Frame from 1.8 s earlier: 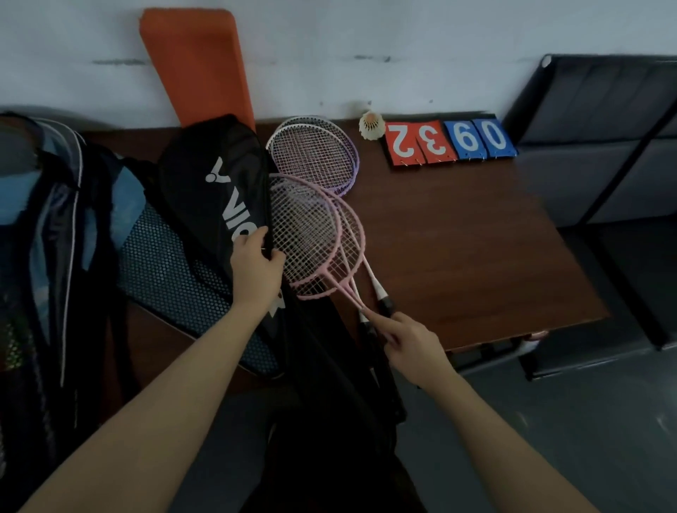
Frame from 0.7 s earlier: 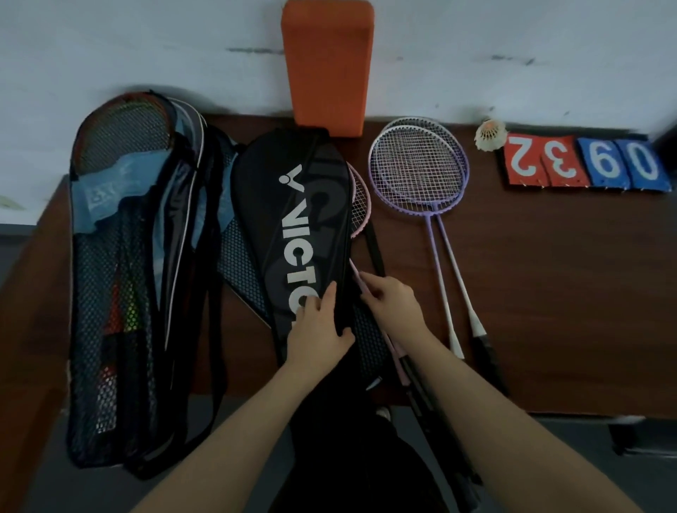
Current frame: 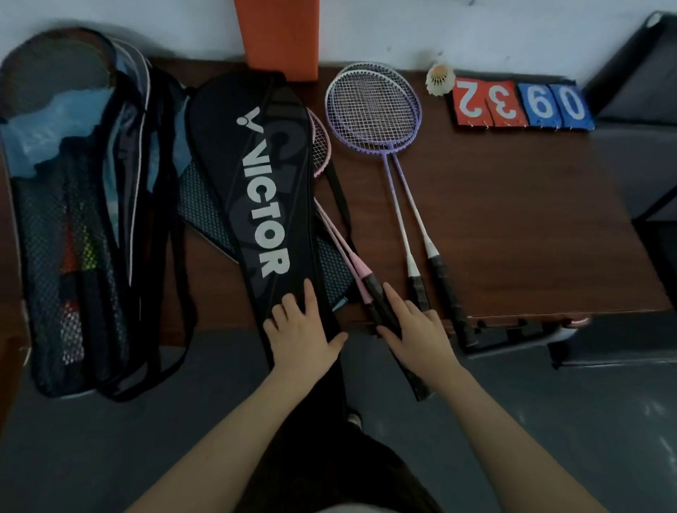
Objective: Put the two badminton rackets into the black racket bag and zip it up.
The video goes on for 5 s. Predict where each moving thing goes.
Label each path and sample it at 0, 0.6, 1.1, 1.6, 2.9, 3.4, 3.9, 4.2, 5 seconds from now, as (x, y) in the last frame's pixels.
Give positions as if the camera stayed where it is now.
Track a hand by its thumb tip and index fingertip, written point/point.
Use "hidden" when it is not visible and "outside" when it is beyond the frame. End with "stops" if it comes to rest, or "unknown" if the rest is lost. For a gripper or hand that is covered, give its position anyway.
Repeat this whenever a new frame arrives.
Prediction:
pair of pink badminton rackets: (333, 233) (350, 257) (338, 277) (311, 292) (313, 313) (311, 321) hidden hidden hidden
black Victor racket bag: (275, 222) (277, 246) (283, 244) (274, 245) (269, 247) (268, 249) (274, 251) (280, 253) (267, 205)
left hand: (348, 329)/(304, 277) (317, 333)/(310, 310) (324, 330)/(317, 294) (311, 323)/(307, 286) (318, 365)/(312, 321) (312, 356)/(303, 323) (326, 361)/(323, 331) (340, 363)/(321, 339) (278, 118)/(278, 99)
right hand: (379, 323)/(386, 279) (370, 344)/(381, 289) (347, 347)/(360, 300) (359, 348)/(349, 320) (344, 431)/(351, 365) (340, 401)/(346, 360) (339, 380)/(340, 357) (360, 373)/(355, 350) (317, 120)/(320, 113)

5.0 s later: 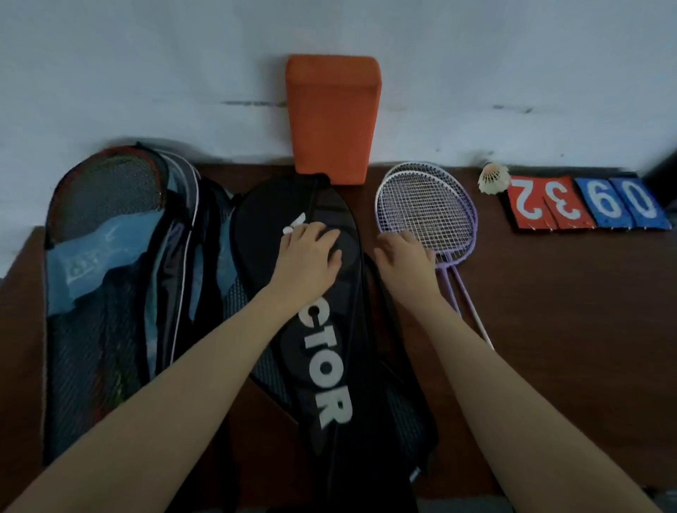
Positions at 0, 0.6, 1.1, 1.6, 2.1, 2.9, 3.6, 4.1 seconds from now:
black Victor racket bag: (323, 344) (304, 303) (299, 292) (292, 272) (291, 258) (295, 253) (310, 255) (313, 255)
left hand: (338, 248)/(336, 224) (329, 204)/(340, 192) (318, 204)/(320, 181) (303, 171)/(306, 160) (293, 157)/(297, 155) (287, 145)/(295, 139) (317, 142)/(329, 137) (322, 141)/(329, 138)
right hand: (379, 247)/(380, 236) (340, 234)/(336, 223) (342, 200)/(336, 197) (318, 176)/(311, 173) (319, 163)/(315, 159) (318, 142)/(316, 141) (335, 137)/(330, 138) (350, 145)/(346, 147)

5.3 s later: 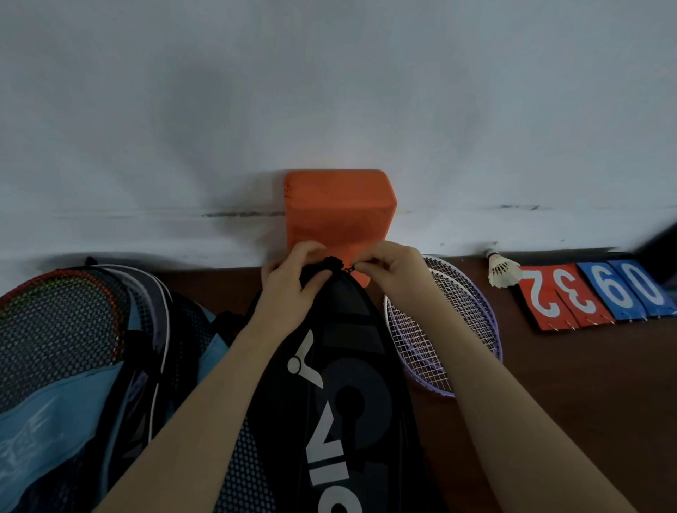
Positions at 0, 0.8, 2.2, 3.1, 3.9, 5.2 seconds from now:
black Victor racket bag: (333, 423) (336, 426) (363, 436) (286, 485) (365, 451) (471, 476)
left hand: (326, 267)/(330, 252) (324, 265)/(326, 269) (341, 181)/(355, 175) (262, 35)/(278, 2) outside (414, 239)/(418, 230)
right hand: (360, 266)/(355, 264) (367, 276)/(363, 275) (388, 176)/(387, 181) (386, 46)/(359, 47) outside/(480, 8) (469, 232)/(452, 240)

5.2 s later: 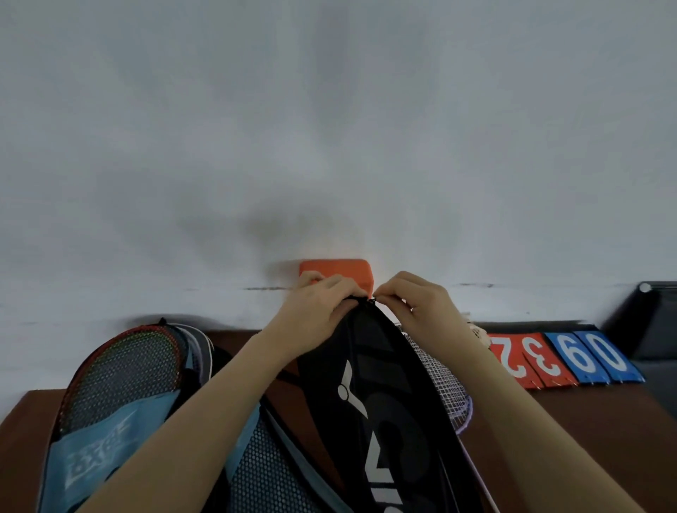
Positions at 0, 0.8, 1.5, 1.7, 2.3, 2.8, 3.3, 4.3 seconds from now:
black Victor racket bag: (386, 428) (340, 480) (342, 486) (340, 480) (340, 483) (350, 478) (351, 507) outside
left hand: (356, 298)/(363, 294) (305, 353)/(308, 353) (303, 364)/(310, 354) (302, 364)/(306, 355) (305, 362)/(305, 365) (309, 354)/(314, 357) (322, 380)/(326, 367) (320, 422)/(317, 410)
right hand: (381, 294)/(375, 298) (325, 349)/(318, 349) (325, 355)/(324, 357) (321, 353)/(318, 356) (324, 358)/(323, 364) (336, 355)/(327, 353) (338, 371)/(332, 363) (336, 403)/(332, 403)

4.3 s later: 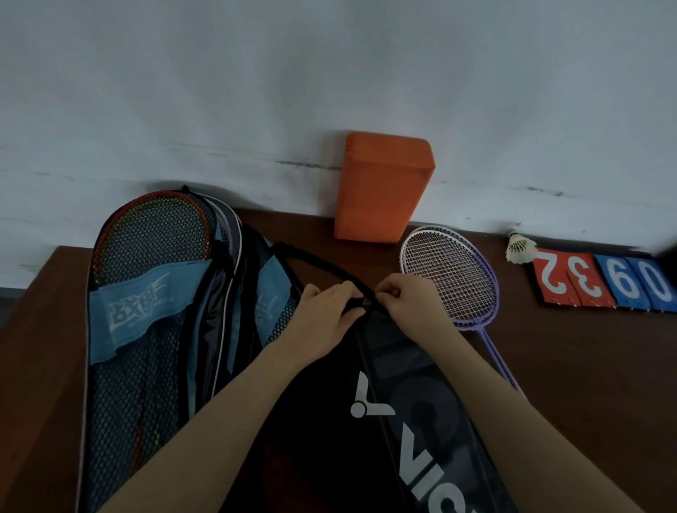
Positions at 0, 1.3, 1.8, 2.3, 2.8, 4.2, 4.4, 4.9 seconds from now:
pair of pink badminton rackets: hidden (430, 331) (424, 329) (418, 327) (427, 318) (466, 329) (467, 332) (463, 336)
black Victor racket bag: (397, 439) (407, 382) (405, 352) (421, 357) (421, 350) (448, 369) (446, 368) (443, 374)
left hand: (363, 306)/(359, 295) (358, 238)/(369, 224) (346, 235)/(351, 224) (353, 227)/(368, 213) (362, 224)/(373, 215) (406, 232)/(411, 228) (405, 233)/(412, 227) (405, 234)/(406, 234)
right hand: (380, 291)/(376, 290) (383, 238)/(375, 240) (371, 227)/(363, 228) (381, 218)/(373, 216) (379, 206)/(372, 212) (433, 232)/(423, 235) (427, 228)/(417, 229) (431, 240)/(422, 244)

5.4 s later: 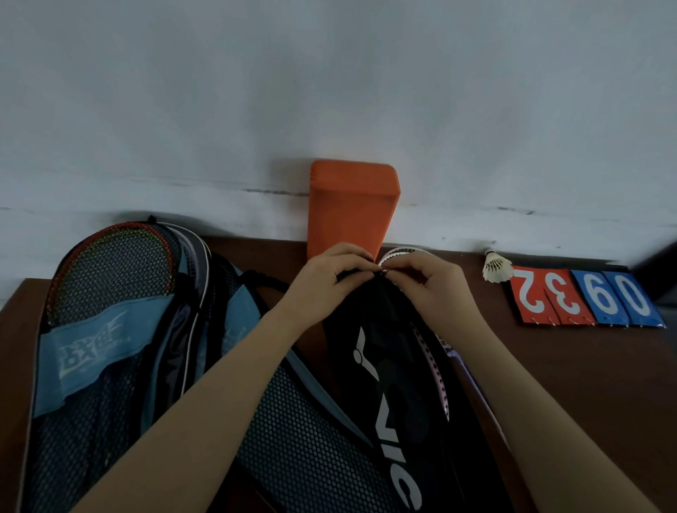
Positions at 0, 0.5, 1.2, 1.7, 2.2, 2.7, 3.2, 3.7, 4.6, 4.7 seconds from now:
black Victor racket bag: (407, 418) (405, 419) (414, 412) (412, 402) (409, 409) (428, 444) (444, 452) (448, 453) (425, 488) (431, 500)
left hand: (368, 272)/(380, 266) (357, 272)/(365, 269) (359, 273)/(365, 257) (349, 276)/(367, 269) (323, 272)/(331, 251) (384, 303)/(393, 292) (430, 359)/(438, 340) (442, 346)/(438, 340) outside outside
right hand: (390, 272)/(382, 263) (381, 265)/(372, 266) (384, 271)/(374, 271) (365, 268)/(358, 270) (407, 292)/(399, 290) (415, 313)/(406, 307) (476, 386)/(460, 376) (508, 452)/(499, 445) outside outside

